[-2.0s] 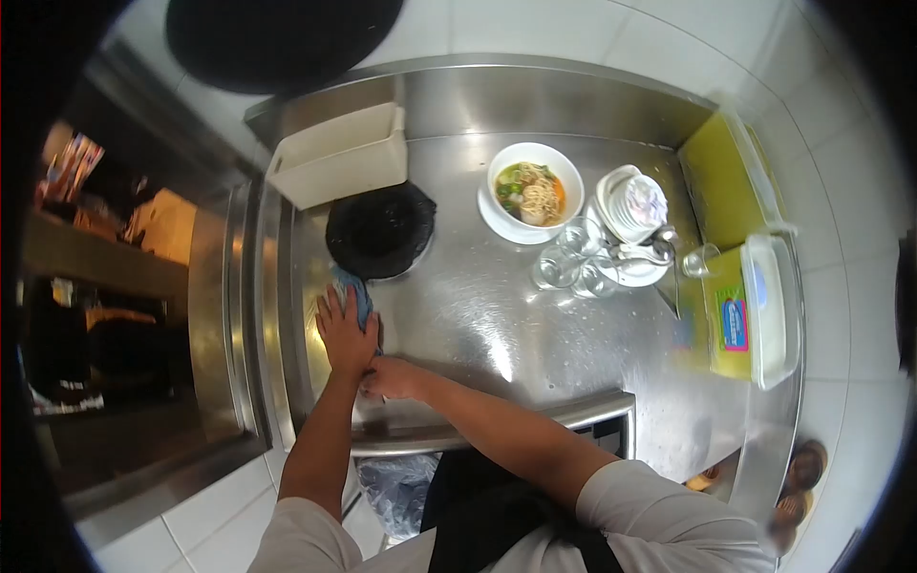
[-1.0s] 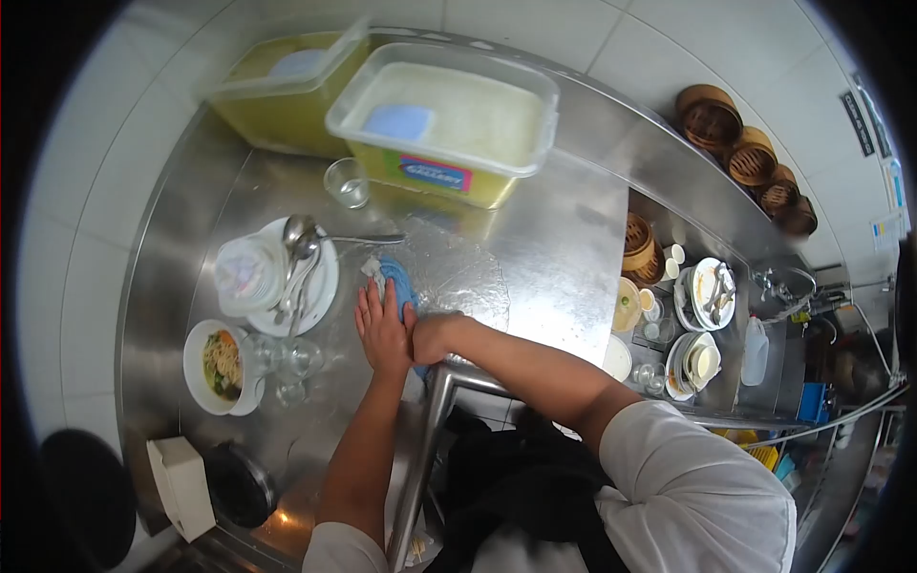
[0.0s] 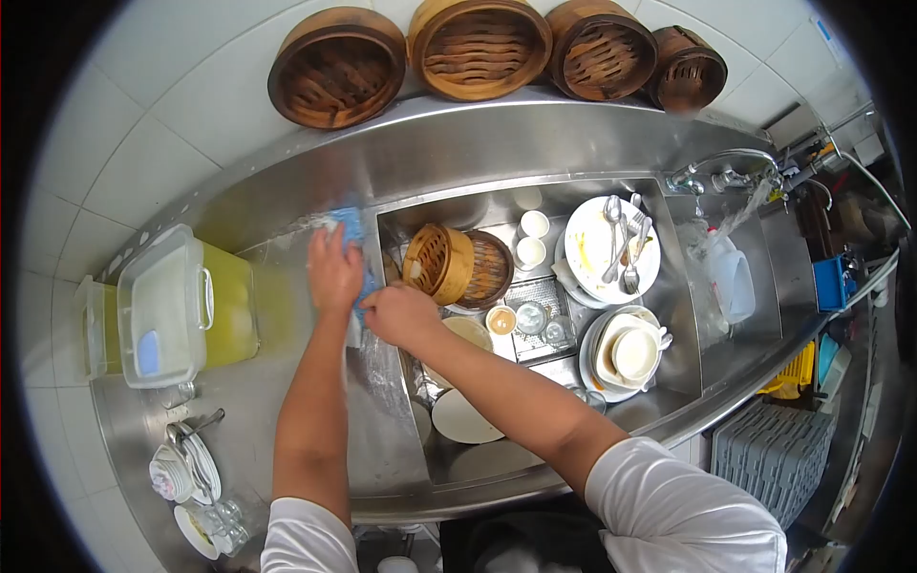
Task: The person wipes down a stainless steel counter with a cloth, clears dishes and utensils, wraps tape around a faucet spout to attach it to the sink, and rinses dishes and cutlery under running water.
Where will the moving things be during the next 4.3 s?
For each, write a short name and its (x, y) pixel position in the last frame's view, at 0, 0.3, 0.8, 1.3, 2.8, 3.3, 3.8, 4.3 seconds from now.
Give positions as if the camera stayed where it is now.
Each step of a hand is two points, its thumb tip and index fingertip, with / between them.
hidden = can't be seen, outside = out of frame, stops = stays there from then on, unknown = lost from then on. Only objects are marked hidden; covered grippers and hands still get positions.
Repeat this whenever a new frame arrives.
blue and white cloth: (355, 258) (455, 289) (486, 408) hidden (336, 468) (341, 480) stops
left hand: (349, 243)/(335, 222) (452, 298)/(444, 283) (482, 390)/(501, 385) (472, 480)/(475, 465) (397, 485)/(339, 475) (552, 471)/(528, 466) (546, 476)/(535, 469) (557, 474)/(539, 472)
right hand: (370, 309)/(378, 305) (478, 310)/(453, 316) (507, 401)/(496, 387) (458, 455)/(436, 460) (753, 412)/(751, 404) (733, 270)/(727, 264) (750, 216)/(737, 214) (813, 357)/(809, 353)

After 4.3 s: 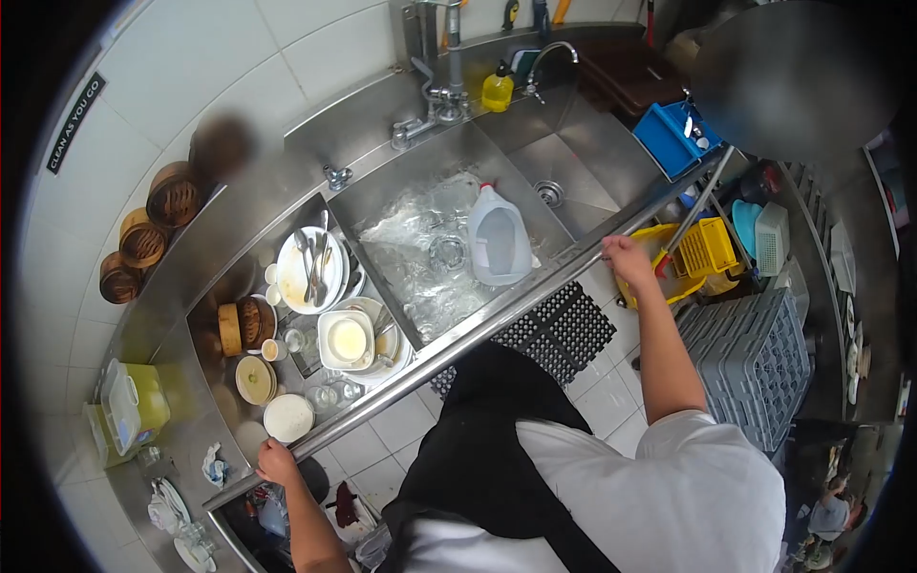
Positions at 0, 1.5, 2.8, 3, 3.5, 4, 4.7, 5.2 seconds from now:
plastic jug with red cap: (497, 238) (487, 106) outside outside outside stops
left hand: (272, 434)/(274, 436) (332, 393)/(332, 394) (484, 295)/(466, 302) (490, 308)/(475, 313) (506, 435)/(501, 431) (468, 428)/(474, 420) (538, 384)/(533, 386) (533, 392)/(521, 381)
right hand: (603, 242)/(599, 239) (538, 123)/(545, 119) outside outside outside/(585, 1) (600, 330)/(605, 334) (597, 378)/(596, 380) (596, 373)/(595, 380)

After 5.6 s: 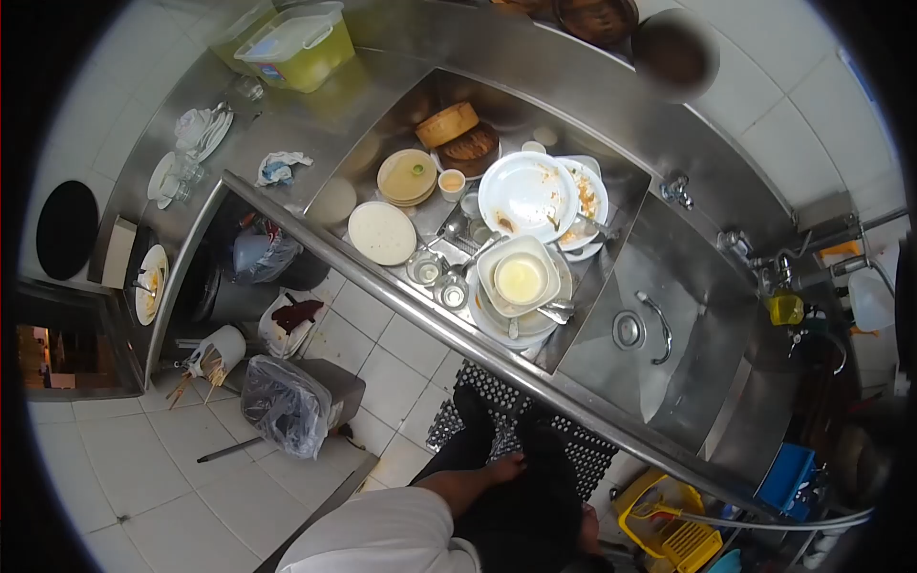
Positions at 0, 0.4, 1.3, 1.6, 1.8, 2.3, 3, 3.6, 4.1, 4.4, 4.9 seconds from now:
curved chrome faucet spout: (661, 321) (661, 321) (661, 321) (661, 321) (661, 321) (661, 321) (661, 321) (657, 317) (656, 325) (741, 269) (745, 172)
left hand: (528, 467)/(527, 462) (530, 462)/(522, 472) (428, 427)/(438, 425) (448, 488)/(453, 491) (440, 525)/(445, 527) (450, 514)/(454, 515) (370, 358)/(372, 359) (492, 289)/(488, 291) (490, 294)/(483, 294) (490, 294)/(484, 297) (481, 290)/(475, 293)
right hand: (584, 501)/(577, 497) (571, 513)/(566, 510) (522, 479)/(524, 472) (523, 471)/(526, 463) (521, 466)/(524, 459) (527, 486)/(529, 479) (694, 451)/(677, 454) (662, 319)/(667, 320) (650, 329)/(656, 323) (746, 279)/(746, 267) (739, 170)/(733, 162)

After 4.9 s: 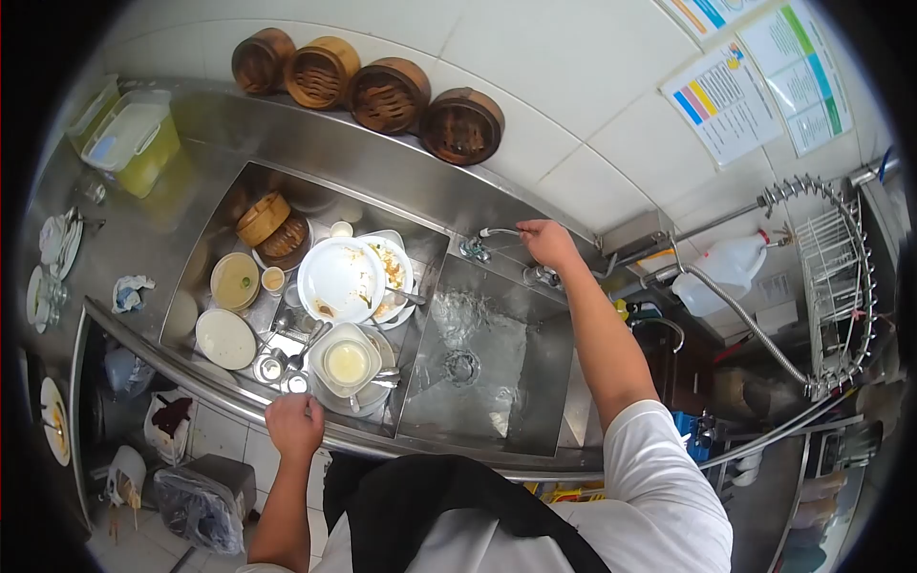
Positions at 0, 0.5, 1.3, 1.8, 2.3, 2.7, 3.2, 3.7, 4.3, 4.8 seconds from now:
curved chrome faucet spout: (530, 232) (517, 224) (507, 230) (505, 226) (532, 221) (586, 204) (577, 308) (563, 338) (561, 335) (467, 341)
thin strip of tape: hidden hidden hidden hidden hidden hidden hidden hidden (492, 233) (492, 327)
left hand: (312, 398)/(309, 402) (311, 396)/(309, 397) (310, 393)/(309, 392) (310, 395)/(309, 394) (313, 397)/(311, 396) (316, 389)/(311, 392) (460, 252)/(456, 247) (472, 249)/(467, 243) (489, 218)/(485, 217) (473, 309)/(481, 318)
right hand: (523, 232)/(520, 223) (512, 223)/(506, 216) (507, 234)/(500, 233) (510, 190)/(519, 207) (530, 225)/(532, 218) (614, 213)/(606, 214) (597, 330)/(591, 338) (584, 359)/(580, 357) (578, 360)/(567, 353) (488, 381)/(486, 360)

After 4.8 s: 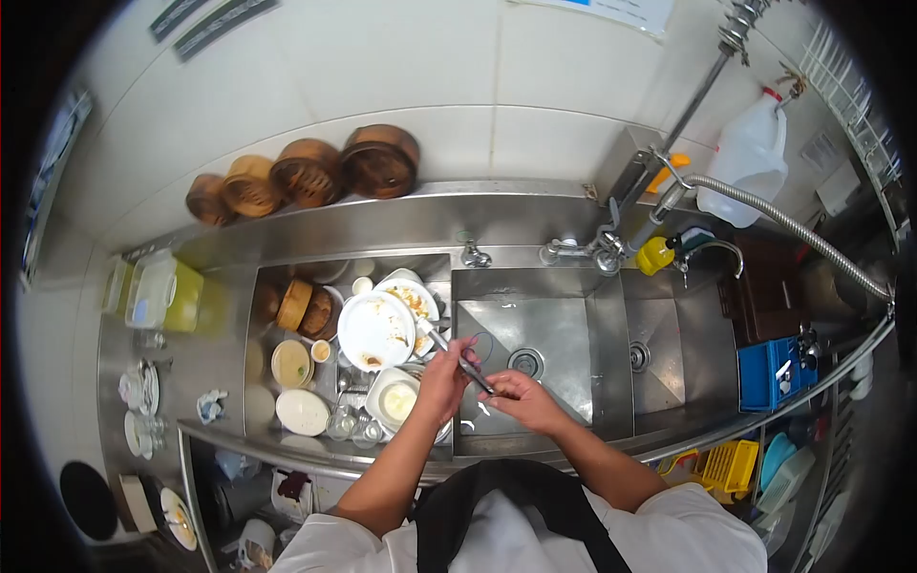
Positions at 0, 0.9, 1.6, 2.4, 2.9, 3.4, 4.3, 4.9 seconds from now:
curved chrome faucet spout: (464, 364) (386, 451) (412, 469) (394, 471) (382, 446) (384, 464) (377, 450) (363, 463)
thin strip of tape: (479, 344) (457, 409) (427, 439) (437, 458) (412, 466) (417, 472) (405, 451) (420, 458)
left hand: (449, 335)/(467, 338) (393, 462)/(404, 435) (422, 465)/(428, 435) (398, 470)/(419, 452) (384, 440)/(401, 421) (403, 468)/(417, 450) (393, 450)/(403, 428) (399, 472)/(411, 453)
right hand: (495, 397)/(490, 376) (445, 415)/(450, 406) (432, 435)/(427, 433) (456, 419)/(451, 437) (431, 480)/(431, 476) (426, 468)/(419, 460) (419, 459)/(418, 452) (419, 440)/(424, 431)

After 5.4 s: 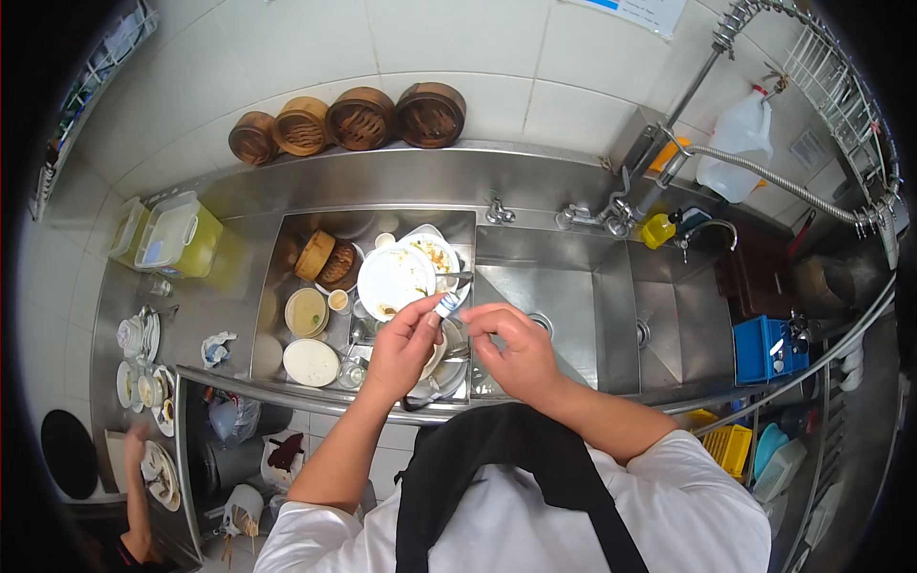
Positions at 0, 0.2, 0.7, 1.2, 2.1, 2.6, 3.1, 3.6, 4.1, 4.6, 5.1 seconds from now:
curved chrome faucet spout: (434, 351) (430, 346) (489, 284) (573, 229) (528, 173) (532, 182) (474, 167) (496, 179) (510, 175) stops
thin strip of tape: (449, 304) (440, 294) (471, 248) (512, 210) hidden hidden hidden hidden hidden hidden hidden
left hand: (436, 317)/(445, 299) (425, 309)/(433, 286) (478, 256)/(476, 246) (515, 211)/(526, 215) (464, 222)/(466, 217) (495, 149)/(505, 142) (336, 357)/(334, 352) (333, 361)/(331, 358) (334, 364)/(331, 359) stops
right hand: (476, 330)/(474, 326) (490, 329)/(489, 325) (481, 325)/(471, 335) (540, 211)/(539, 202) (491, 173)/(496, 175) (489, 183)/(494, 176) (475, 182)/(482, 174) (497, 181)/(495, 176) (489, 187)/(495, 190) (490, 191)/(499, 188) (493, 189)/(503, 188)

